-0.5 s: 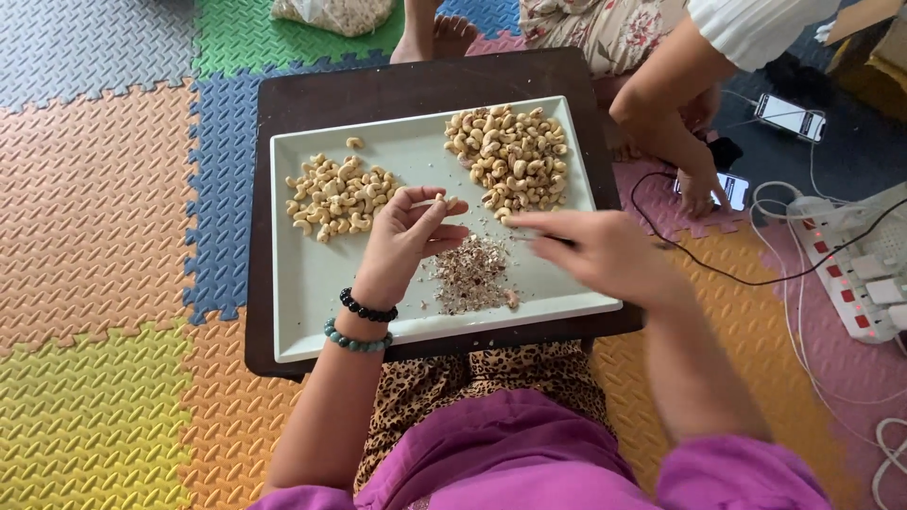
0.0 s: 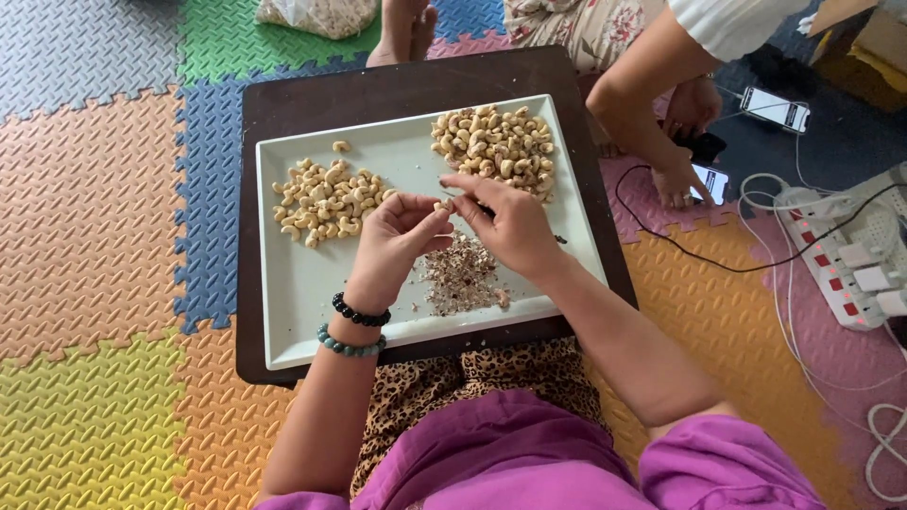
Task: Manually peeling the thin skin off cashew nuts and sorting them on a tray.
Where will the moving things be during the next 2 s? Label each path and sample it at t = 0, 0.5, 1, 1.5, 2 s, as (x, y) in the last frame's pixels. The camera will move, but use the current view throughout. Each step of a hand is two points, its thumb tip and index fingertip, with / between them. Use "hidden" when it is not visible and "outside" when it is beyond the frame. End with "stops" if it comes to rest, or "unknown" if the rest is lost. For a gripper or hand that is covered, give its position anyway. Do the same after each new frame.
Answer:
small black-handled peeling knife: (489, 211) (491, 211) (488, 221) (491, 222) (497, 230)
left hand: (438, 213)/(432, 205) (442, 211)/(424, 182) (448, 227)/(431, 193) (448, 229)/(434, 197) (450, 230)/(436, 199)
right hand: (453, 200)/(437, 176) (456, 197)/(447, 178) (448, 218)/(440, 198) (451, 220)/(444, 202) (455, 219)/(450, 212)

